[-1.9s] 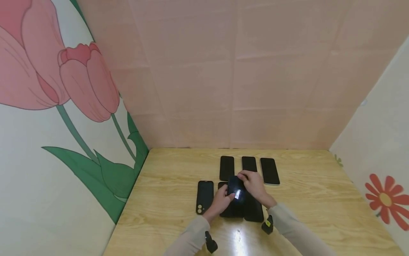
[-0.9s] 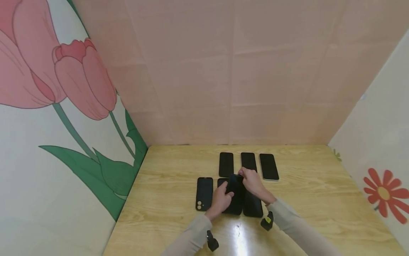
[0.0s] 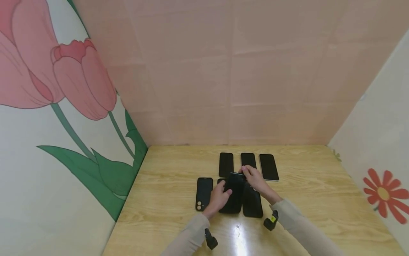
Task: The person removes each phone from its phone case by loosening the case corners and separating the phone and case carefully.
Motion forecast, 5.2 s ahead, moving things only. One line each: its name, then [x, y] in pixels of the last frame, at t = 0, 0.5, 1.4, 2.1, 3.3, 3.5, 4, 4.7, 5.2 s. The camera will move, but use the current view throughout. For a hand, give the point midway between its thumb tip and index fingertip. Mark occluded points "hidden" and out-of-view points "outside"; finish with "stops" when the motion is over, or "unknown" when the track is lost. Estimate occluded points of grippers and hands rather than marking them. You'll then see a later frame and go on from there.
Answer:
black smartphone: [234, 188] [228, 182] [229, 177] [228, 178] [224, 177] [223, 177] [224, 180] stops
black phone case: [234, 189] [228, 183] [230, 180] [229, 180] [224, 179] [224, 178] [224, 181] stops
left hand: [238, 188] [233, 181] [235, 177] [232, 178] [227, 177] stops
right hand: [249, 169] [244, 179] [250, 182] [248, 182] [243, 178] [244, 178] [243, 182] stops

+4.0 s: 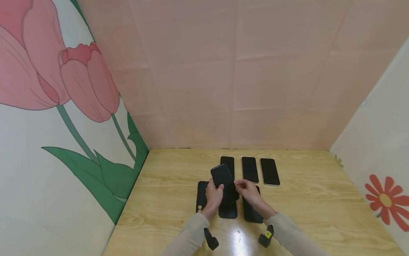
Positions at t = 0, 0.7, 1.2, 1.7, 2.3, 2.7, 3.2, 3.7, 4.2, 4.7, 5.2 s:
black smartphone: [225, 183] [224, 182] [226, 183] [225, 183] [225, 182] [225, 183] [227, 186] [229, 188] [235, 186] [242, 185] [250, 183]
right hand: [244, 186] [242, 188] [243, 189] [242, 188] [242, 186] [242, 186] [244, 191] [247, 194] [252, 192] [260, 191] [268, 189]

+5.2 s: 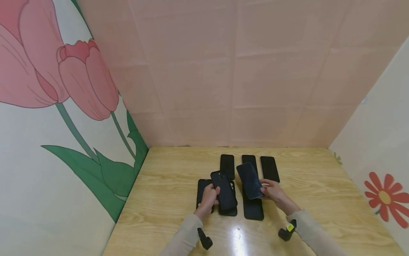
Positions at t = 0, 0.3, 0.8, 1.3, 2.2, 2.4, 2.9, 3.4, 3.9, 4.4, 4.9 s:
black smartphone: [250, 181] [256, 178] [267, 174] [273, 172] [285, 170] [286, 170] [289, 170] stops
right hand: [268, 187] [274, 185] [285, 180] [291, 177] [301, 177] [304, 177] [307, 176] [310, 176] stops

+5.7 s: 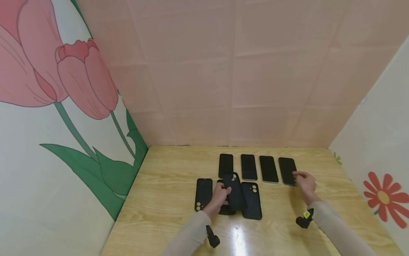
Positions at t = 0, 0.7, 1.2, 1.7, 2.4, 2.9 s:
black phone case: [235, 191] [255, 197] [265, 200] [269, 204] [275, 204] [276, 204]
left hand: [237, 187] [258, 190] [269, 195] [271, 198] [276, 202] [278, 203]

